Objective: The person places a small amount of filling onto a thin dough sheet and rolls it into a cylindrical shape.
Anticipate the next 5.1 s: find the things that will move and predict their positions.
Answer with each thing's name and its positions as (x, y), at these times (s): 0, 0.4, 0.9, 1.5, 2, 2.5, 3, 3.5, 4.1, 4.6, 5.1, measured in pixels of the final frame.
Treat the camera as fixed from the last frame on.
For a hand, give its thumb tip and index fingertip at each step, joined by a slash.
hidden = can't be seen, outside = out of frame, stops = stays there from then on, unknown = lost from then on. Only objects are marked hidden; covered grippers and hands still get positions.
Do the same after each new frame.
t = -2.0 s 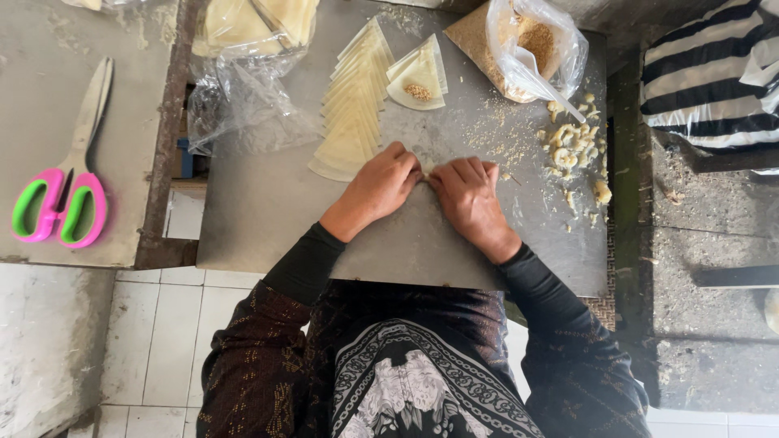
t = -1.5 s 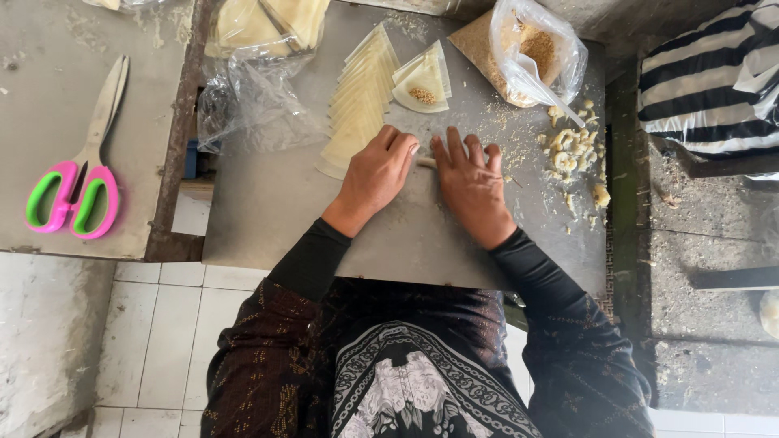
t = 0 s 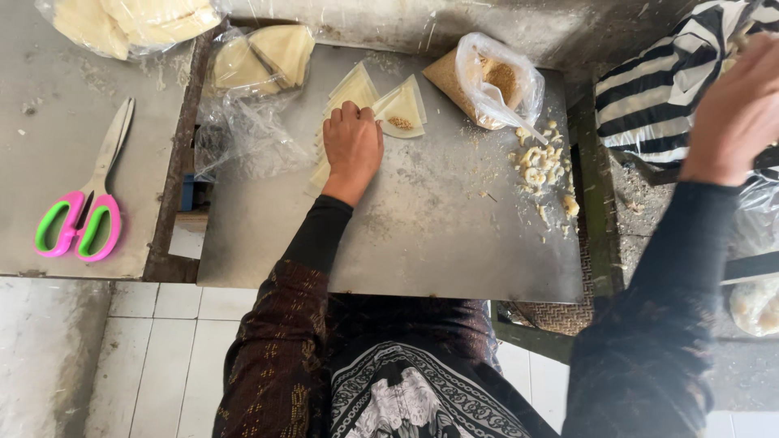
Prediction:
dough wrapper with filling: (400, 113) (400, 113) (398, 109) (410, 149) (422, 200) (433, 219) (437, 220) (434, 217) stops
left hand: (379, 123)/(369, 119) (376, 121)/(366, 117) (370, 128)/(375, 114) (372, 126)/(375, 117) (384, 132)/(378, 132) (413, 230)/(403, 225) (418, 227)/(418, 221) (423, 231)/(424, 222) (424, 246)/(425, 231) (426, 238)/(427, 228) (426, 223)/(422, 217)
right hand: (756, 51)/(753, 55) (435, 145)/(430, 129) (424, 133)/(418, 129) (441, 167)/(436, 161) (450, 226)/(443, 215) (462, 248)/(455, 234) (460, 238)/(454, 222) (441, 237)/(442, 223) (437, 252)/(437, 231) (436, 249)/(439, 231) (442, 226)/(441, 216)

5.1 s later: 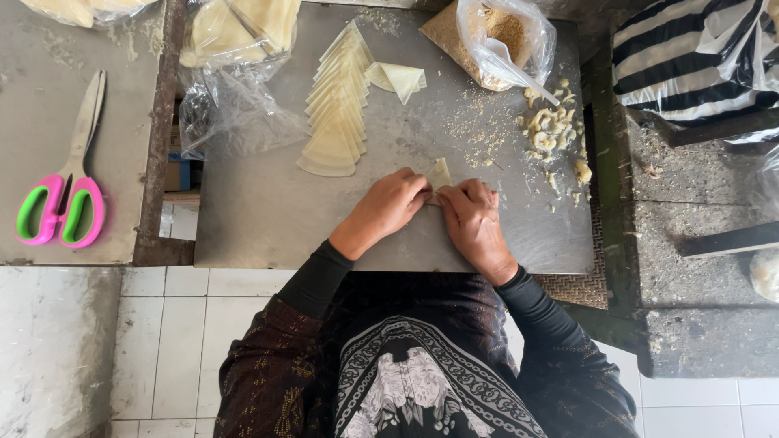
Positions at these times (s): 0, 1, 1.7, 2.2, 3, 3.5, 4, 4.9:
dough wrapper with filling: (438, 186) (440, 183) (441, 182) (439, 178) (432, 175) (435, 171) (428, 172) (439, 178)
left hand: (428, 196)/(424, 190) (429, 193)/(423, 184) (432, 188)/(426, 180) (431, 185)/(424, 177) (408, 169)/(410, 162) (407, 168)/(407, 164) (419, 177)/(423, 163) (426, 182)/(426, 171)
right hand: (445, 200)/(444, 189) (441, 199)/(440, 191) (450, 193)/(446, 180) (451, 185)/(450, 174) (454, 186)/(442, 155) (453, 177)/(446, 154) (443, 178)/(436, 166) (453, 183)/(456, 172)

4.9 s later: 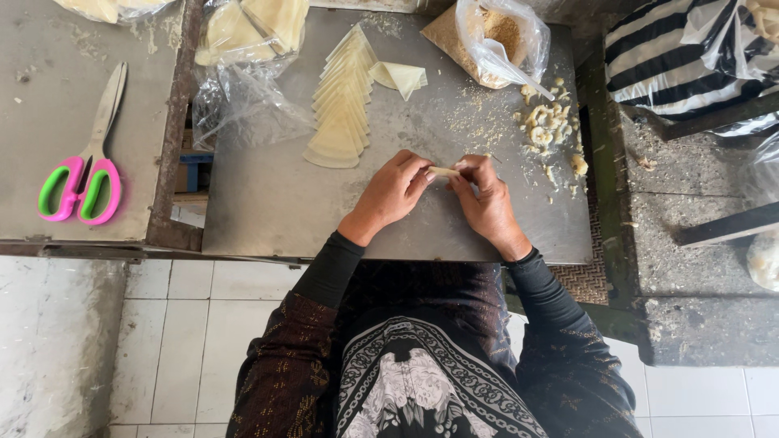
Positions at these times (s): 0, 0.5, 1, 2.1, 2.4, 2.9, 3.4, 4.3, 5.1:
thin triangular dough sheet: (404, 79) (404, 79) (403, 79) (419, 127) (422, 136) (416, 139) (412, 138) (451, 28) (419, 113)
thin triangular dough sheet: hidden hidden hidden (424, 119) (441, 128) (471, 115) (460, 122) (422, 162) (419, 182)
left hand: (431, 175)/(430, 165) (366, 115)/(365, 97) (381, 72)/(391, 58) (417, 109)/(414, 128) (421, 116)/(411, 118) (405, 128)/(400, 121) (400, 123)/(397, 120) (443, 31)/(446, 24) (403, 129)/(391, 123)
right hand: (456, 176)/(459, 164) outside unknown

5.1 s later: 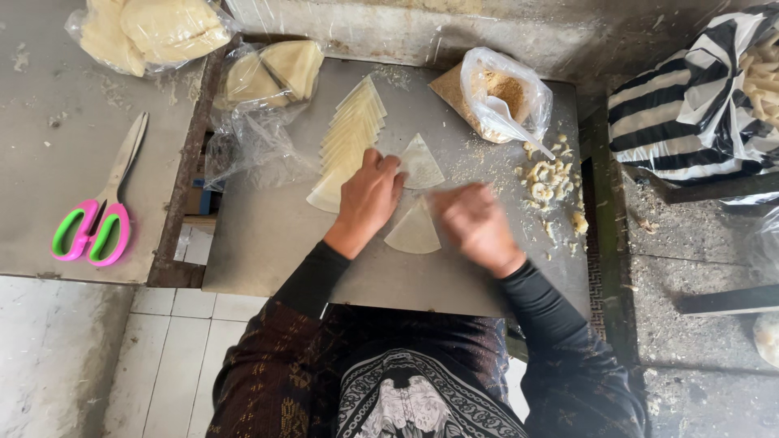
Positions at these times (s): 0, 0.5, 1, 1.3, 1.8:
clear plastic spoon: (521, 130) (517, 128) (524, 120) (524, 128) (538, 121)
left hand: (403, 179)/(392, 173) (406, 233)/(393, 229) (402, 229)/(393, 225) (399, 231)/(390, 225) (393, 229)/(388, 223)
right hand: (452, 211)/(443, 198) (522, 141)/(531, 123) (542, 136)/(539, 123) (539, 135)/(541, 125) (560, 137)/(572, 127)

